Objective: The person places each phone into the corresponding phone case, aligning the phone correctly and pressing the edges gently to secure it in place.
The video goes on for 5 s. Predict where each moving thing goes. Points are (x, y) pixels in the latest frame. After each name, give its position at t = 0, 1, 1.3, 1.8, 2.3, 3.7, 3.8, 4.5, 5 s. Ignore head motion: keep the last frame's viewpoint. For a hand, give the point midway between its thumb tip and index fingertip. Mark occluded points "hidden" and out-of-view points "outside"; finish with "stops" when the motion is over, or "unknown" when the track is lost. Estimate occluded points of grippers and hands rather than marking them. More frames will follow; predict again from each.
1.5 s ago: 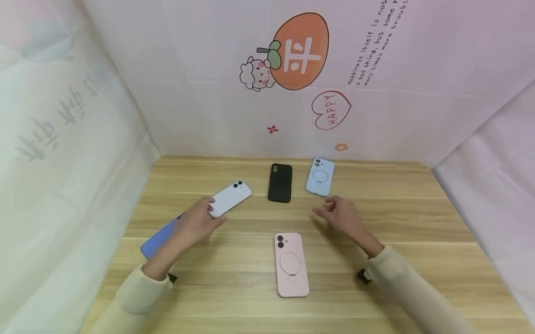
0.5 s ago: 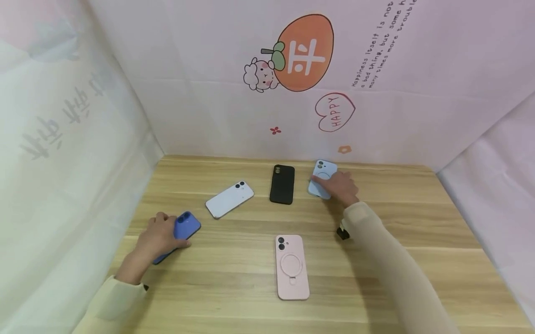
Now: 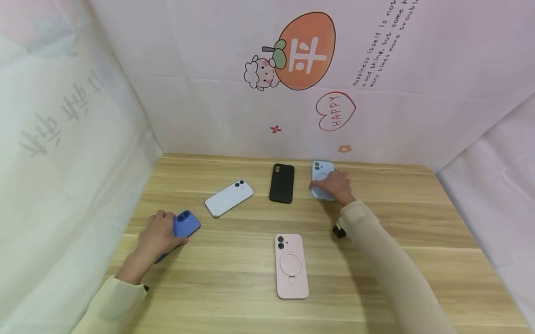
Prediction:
dark blue phone: (174, 237) (176, 239) (178, 239) (192, 229) (228, 229) (267, 236) (266, 237) (272, 239) (273, 240)
light blue phone case with ring: (323, 180) (328, 182) (330, 185) (328, 190) (320, 195) (284, 220) (281, 221) (272, 225) (271, 226)
left hand: (184, 230) (186, 231) (191, 232) (205, 212) (233, 210) (272, 209) (272, 208) (277, 212) (277, 213)
right hand: (327, 182) (335, 179) (337, 180) (336, 182) (327, 190) (289, 213) (286, 215) (277, 214) (280, 218)

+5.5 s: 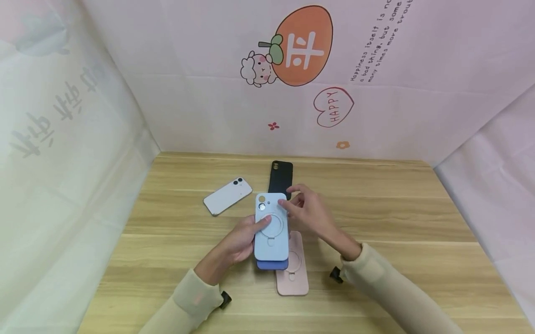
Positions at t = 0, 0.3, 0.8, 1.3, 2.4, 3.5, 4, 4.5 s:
light blue phone case with ring: (272, 226) (275, 230) (277, 235) (277, 241) (278, 245) (274, 240) stops
left hand: (276, 213) (282, 217) (286, 223) (287, 227) (289, 231) (284, 225) stops
right hand: (288, 198) (284, 198) (284, 206) (284, 210) (284, 213) stops

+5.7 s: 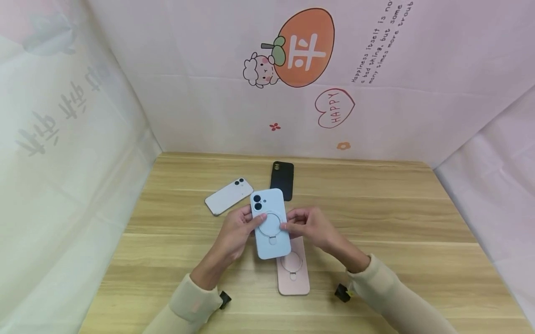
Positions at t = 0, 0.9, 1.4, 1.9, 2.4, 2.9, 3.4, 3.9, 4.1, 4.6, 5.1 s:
light blue phone case with ring: (271, 224) (278, 244) (274, 229) (274, 227) (274, 231) (272, 226) (274, 227) (276, 229) (275, 227) (269, 221) (269, 221)
left hand: (270, 210) (276, 231) (269, 215) (269, 214) (270, 219) (266, 216) (267, 216) (270, 217) (269, 217) (261, 213) (261, 212)
right hand: (286, 226) (295, 243) (291, 224) (297, 224) (297, 221) (300, 217) (304, 217) (307, 218) (304, 216) (299, 224) (298, 231)

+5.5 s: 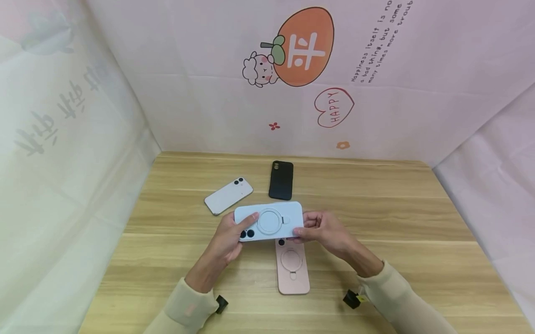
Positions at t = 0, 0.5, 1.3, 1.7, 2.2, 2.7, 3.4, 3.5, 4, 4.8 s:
light blue phone case with ring: (269, 221) (273, 230) (273, 237) (273, 247) (278, 229) (294, 231) (326, 247) (328, 250) (330, 255) (329, 254)
left hand: (261, 212) (267, 217) (270, 227) (271, 235) (269, 218) (287, 221) (322, 238) (323, 240) (323, 246) (323, 245)
right hand: (298, 232) (299, 227) (301, 234) (293, 245) (297, 234) (309, 235) (338, 252) (339, 253) (343, 258) (343, 257)

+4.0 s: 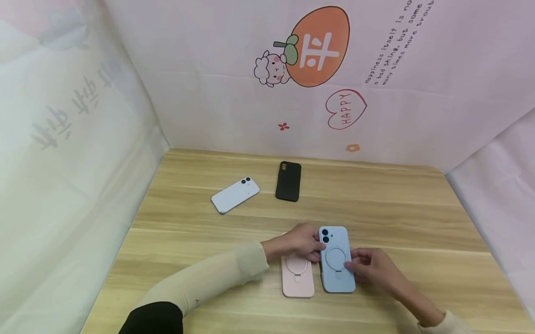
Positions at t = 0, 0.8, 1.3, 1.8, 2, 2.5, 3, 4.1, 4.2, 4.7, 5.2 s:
left hand: (330, 250) (330, 249) (329, 248) (327, 245) (323, 230) (285, 204) (237, 184) (241, 195) (241, 195) (243, 197) (244, 193)
right hand: (350, 263) (351, 262) (350, 262) (349, 258) (349, 241) (333, 193) (310, 185) (293, 185) (294, 186) (296, 187) (302, 186)

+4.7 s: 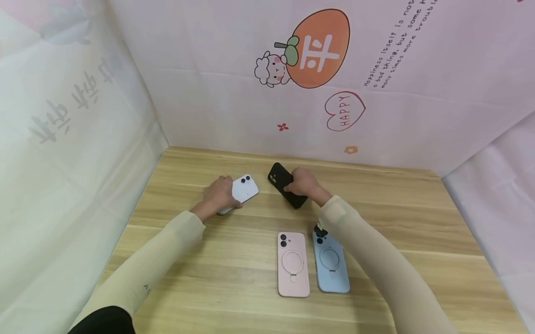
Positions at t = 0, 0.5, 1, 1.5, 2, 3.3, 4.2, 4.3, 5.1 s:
white phone: (236, 193) (238, 194) (239, 190) (254, 195) (271, 204) (281, 219) (285, 230) (286, 231) hidden
black phone case: (288, 186) (293, 186) (300, 185) (303, 182) (301, 188) (281, 205) (286, 219) (286, 219) (286, 225)
left hand: (241, 197) (243, 192) (246, 187) (261, 187) (279, 196) (286, 199) (293, 212) (294, 213) (295, 217)
right hand: (294, 188) (300, 186) (306, 186) (306, 182) (303, 186) (288, 201) (295, 185) (295, 186) (294, 192)

